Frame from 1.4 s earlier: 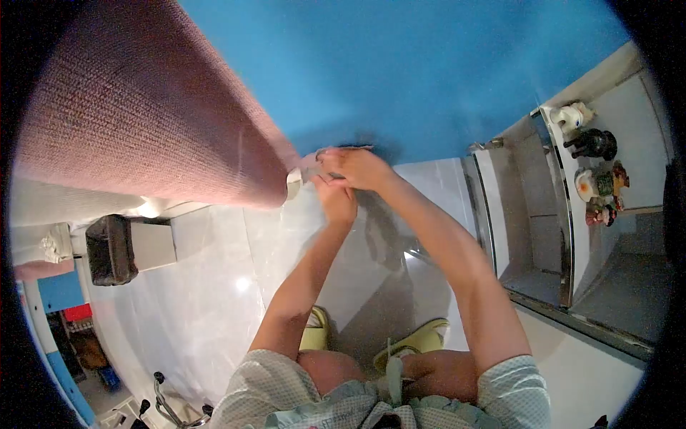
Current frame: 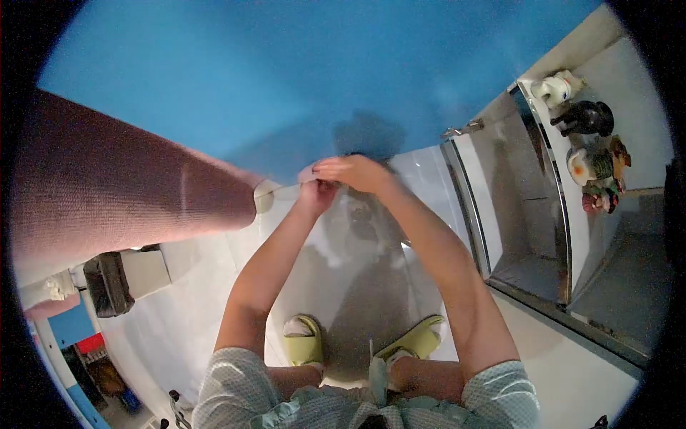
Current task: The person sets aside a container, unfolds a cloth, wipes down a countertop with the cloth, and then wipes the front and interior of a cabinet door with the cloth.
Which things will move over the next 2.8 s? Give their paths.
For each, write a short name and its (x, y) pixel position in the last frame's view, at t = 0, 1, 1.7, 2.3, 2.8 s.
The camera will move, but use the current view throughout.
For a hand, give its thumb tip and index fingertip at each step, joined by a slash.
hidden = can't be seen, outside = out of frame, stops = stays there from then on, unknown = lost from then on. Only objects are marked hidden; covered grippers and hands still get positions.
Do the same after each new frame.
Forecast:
pink cleaning cloth: (314, 173) (406, 144) (433, 146) (338, 144) (230, 126)
left hand: (317, 164)/(327, 160) (399, 149)/(416, 140) (417, 143)/(431, 140) (331, 147)/(350, 138) (230, 171)/(225, 152)
right hand: (334, 180)/(315, 175) (400, 173)/(397, 146) (429, 173)/(433, 145) (352, 182)/(330, 153) (232, 171)/(207, 146)

